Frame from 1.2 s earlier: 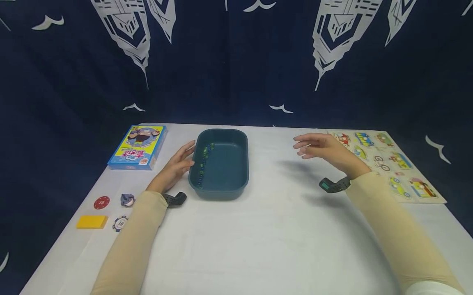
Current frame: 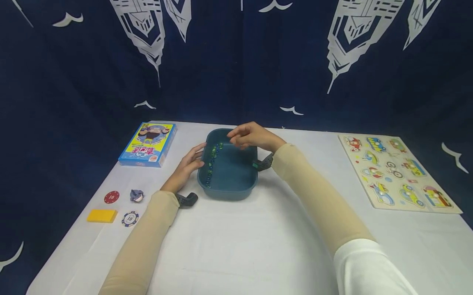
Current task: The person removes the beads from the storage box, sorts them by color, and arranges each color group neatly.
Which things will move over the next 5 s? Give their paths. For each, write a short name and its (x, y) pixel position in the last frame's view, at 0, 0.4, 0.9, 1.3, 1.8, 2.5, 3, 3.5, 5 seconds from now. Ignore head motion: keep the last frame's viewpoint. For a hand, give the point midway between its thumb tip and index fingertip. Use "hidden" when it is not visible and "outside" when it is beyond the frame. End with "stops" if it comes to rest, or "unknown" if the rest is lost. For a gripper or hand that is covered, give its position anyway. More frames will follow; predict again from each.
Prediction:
green glass bead: hidden hidden hidden (216, 157) (228, 138) (269, 145) (267, 153) (267, 154) hidden
right hand: (236, 140) (225, 148) (221, 155) (222, 157) (234, 138) (273, 144) (272, 154) (272, 153) (230, 143)

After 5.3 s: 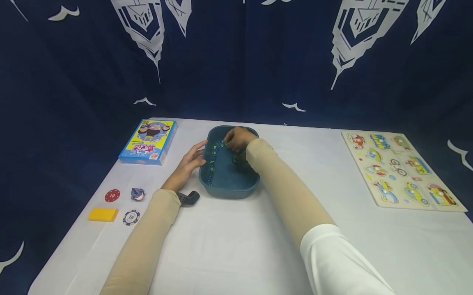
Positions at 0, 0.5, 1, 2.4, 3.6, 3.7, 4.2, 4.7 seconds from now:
green glass bead: (224, 143) (226, 144) (249, 132) (275, 151) hidden hidden (275, 152) (275, 152)
right hand: (232, 145) (232, 145) (254, 133) (280, 153) (235, 138) (231, 139) (227, 144) (228, 148)

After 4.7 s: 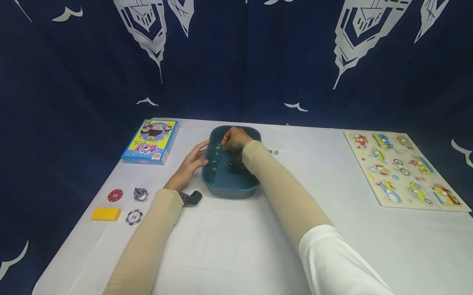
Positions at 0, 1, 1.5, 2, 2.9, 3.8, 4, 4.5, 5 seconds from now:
green glass bead: (223, 147) (265, 135) (280, 148) (283, 152) (283, 153) hidden hidden (283, 153) (283, 153)
right hand: (230, 148) (270, 137) (286, 149) (288, 153) (289, 152) (237, 136) (232, 140) (230, 145) (230, 144)

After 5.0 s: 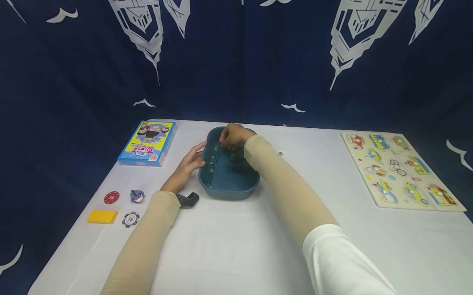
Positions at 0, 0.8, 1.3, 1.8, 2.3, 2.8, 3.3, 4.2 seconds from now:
blue glass bead: (221, 145) (257, 140) (268, 160) (267, 164) stops
right hand: (227, 145) (262, 143) (275, 160) (274, 165) (274, 165) (270, 150) (235, 144) (223, 155)

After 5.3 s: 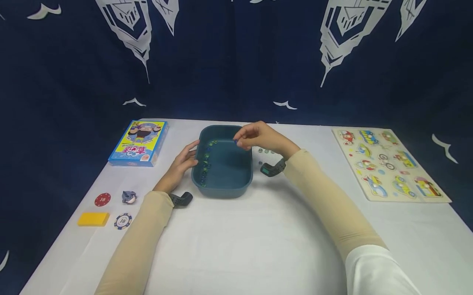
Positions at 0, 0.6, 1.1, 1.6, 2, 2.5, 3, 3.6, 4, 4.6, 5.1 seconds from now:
blue glass bead: (236, 142) (265, 158) (267, 161) stops
green glass bead: (212, 143) (212, 143) (212, 143) (212, 143) (212, 143) (212, 143) (212, 143) (212, 143) (213, 142) (214, 139) (249, 127)
right hand: (241, 144) (271, 158) (274, 162) (273, 164) (273, 164) (274, 159) (245, 137) (221, 139) (220, 143) (220, 140) (254, 129)

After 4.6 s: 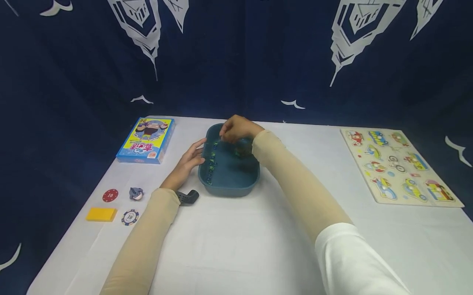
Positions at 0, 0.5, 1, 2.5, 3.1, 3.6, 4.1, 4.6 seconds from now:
green glass bead: (221, 138) (257, 126) (285, 143) (287, 151) stops
right hand: (227, 138) (262, 128) (292, 144) (293, 144) (248, 130) (225, 140) (223, 147) (226, 142)

